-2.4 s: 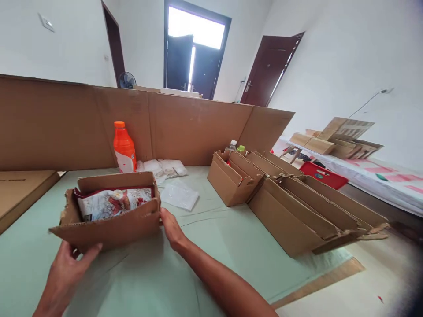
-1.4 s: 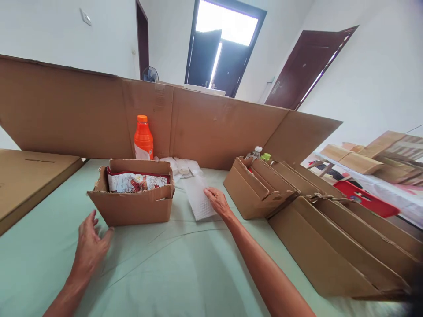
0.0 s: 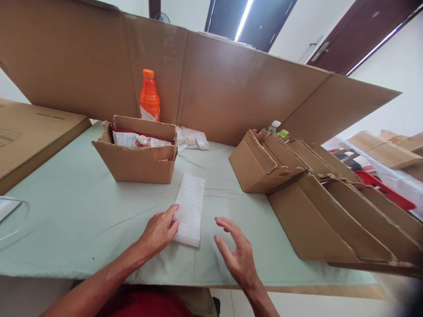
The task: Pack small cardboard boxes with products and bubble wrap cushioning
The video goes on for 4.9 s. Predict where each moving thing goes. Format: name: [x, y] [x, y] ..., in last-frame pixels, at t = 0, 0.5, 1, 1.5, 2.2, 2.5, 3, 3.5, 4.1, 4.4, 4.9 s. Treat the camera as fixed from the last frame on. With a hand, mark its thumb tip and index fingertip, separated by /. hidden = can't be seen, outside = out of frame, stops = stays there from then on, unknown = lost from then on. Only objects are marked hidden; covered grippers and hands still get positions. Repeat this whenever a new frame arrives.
small cardboard box with white snack bags: [139, 152] [139, 152] [139, 152] [139, 152] [139, 152] [139, 152] [137, 145] [136, 148] [157, 154] [167, 178] [132, 159]
bubble wrap strip: [189, 210] [183, 210] [182, 211] [182, 221] [185, 243] [214, 164] [148, 155] [157, 155] stops
left hand: [174, 223]/[180, 211] [170, 237]/[179, 216] [170, 230]/[174, 209] [168, 227]/[171, 214] [170, 230]/[172, 202] [109, 155]/[110, 136] [108, 168]/[110, 157] [93, 165]/[62, 142] [135, 167]/[123, 152] [137, 211]/[113, 180] [123, 184]/[82, 163]
right hand: [216, 237]/[214, 221] [191, 236]/[184, 231] [191, 236]/[183, 228] [188, 246]/[182, 232] [187, 239]/[185, 239] [202, 166]/[206, 157] [146, 153]/[145, 153] [154, 132]/[154, 134] [180, 169]/[180, 164] [196, 184]/[193, 175] [163, 163]/[172, 151]

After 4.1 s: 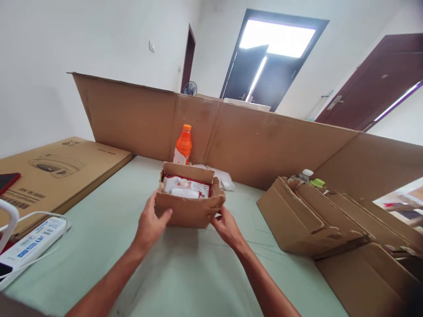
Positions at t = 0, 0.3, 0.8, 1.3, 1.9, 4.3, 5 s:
small cardboard box with white snack bags: [189, 198] [196, 225] [168, 201] [101, 145] [114, 143] stops
small cardboard box with red snack bags: [305, 217] [305, 217] [305, 217] [305, 217] [305, 217] [168, 187] [171, 186]
left hand: [169, 209]/[159, 192] [166, 261]/[149, 221] [155, 226]/[127, 201] [104, 161]/[66, 143] [122, 170]/[108, 162] [162, 199]/[151, 186] [162, 200]/[150, 189]
right hand: [210, 216]/[208, 209] [227, 237]/[222, 224] [191, 206]/[198, 193] [179, 214]/[179, 203] [181, 214]/[183, 200] [204, 199]/[196, 199] [231, 180]/[228, 177]

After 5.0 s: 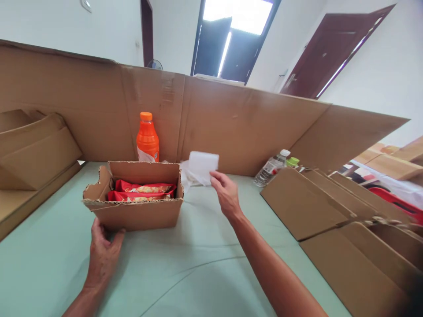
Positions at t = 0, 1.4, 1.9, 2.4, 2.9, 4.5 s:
small cardboard box with red snack bags: [137, 198] [134, 212] stops
bubble wrap strip: [202, 168] [187, 280] [185, 279] [190, 309] outside outside
left hand: [124, 223]/[106, 209] outside outside outside/[173, 295] outside outside
right hand: [211, 178]/[207, 173] [202, 246]/[192, 237] outside outside outside outside/[215, 278]

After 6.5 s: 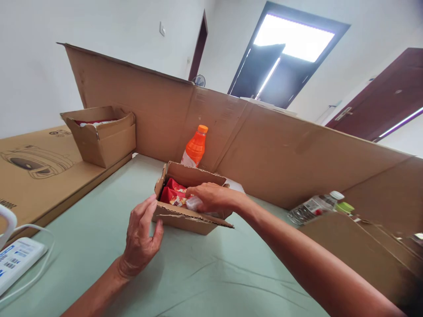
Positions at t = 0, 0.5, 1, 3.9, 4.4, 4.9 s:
small cardboard box with red snack bags: [192, 203] [192, 203] [192, 202] outside [64, 172] [64, 172]
bubble wrap strip: [195, 203] [186, 202] [182, 201] hidden hidden hidden
left hand: [158, 217]/[157, 199] [161, 215]/[153, 197] [161, 215]/[153, 199] [53, 205]/[11, 188] [169, 272]/[175, 260] [181, 301]/[186, 283]
right hand: [200, 207]/[191, 199] [193, 206]/[189, 208] [194, 207]/[195, 211] [167, 250]/[160, 236] unknown

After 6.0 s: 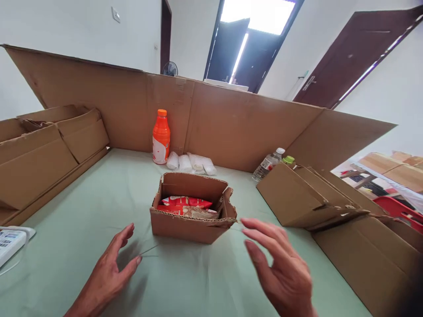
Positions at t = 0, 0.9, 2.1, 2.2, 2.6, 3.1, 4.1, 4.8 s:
small cardboard box with red snack packets: [192, 210] [162, 176] [164, 179] [164, 177] [165, 162] stops
bubble wrap strip: hidden hidden [220, 208] [220, 208] [220, 208] [217, 209] [195, 244] [190, 263]
left hand: [137, 250]/[133, 225] [148, 197]/[140, 189] [140, 195]/[137, 191] [141, 194]/[137, 189] [148, 183]/[139, 172] [148, 182]/[139, 169] outside/[199, 287] outside
right hand: [243, 241]/[236, 234] [197, 194]/[192, 190] [195, 204]/[196, 191] [184, 197]/[186, 184] [180, 179]/[182, 172] [224, 220]/[227, 204] [202, 232]/[197, 221] [186, 223]/[183, 210]

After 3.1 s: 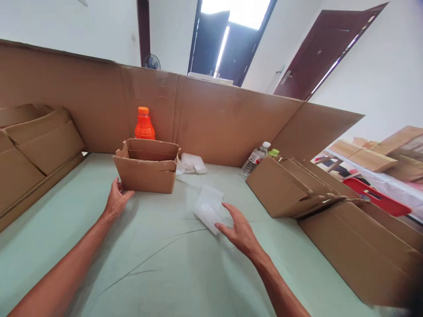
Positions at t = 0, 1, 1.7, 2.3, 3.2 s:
bubble wrap strip: [210, 210] [189, 251] [185, 272] [181, 273] [186, 272]
left hand: [133, 189]/[121, 175] outside/[196, 299] outside outside outside
right hand: [217, 221]/[219, 204] [195, 236]/[189, 225] [178, 229]/[174, 215] outside [216, 231]/[204, 227]

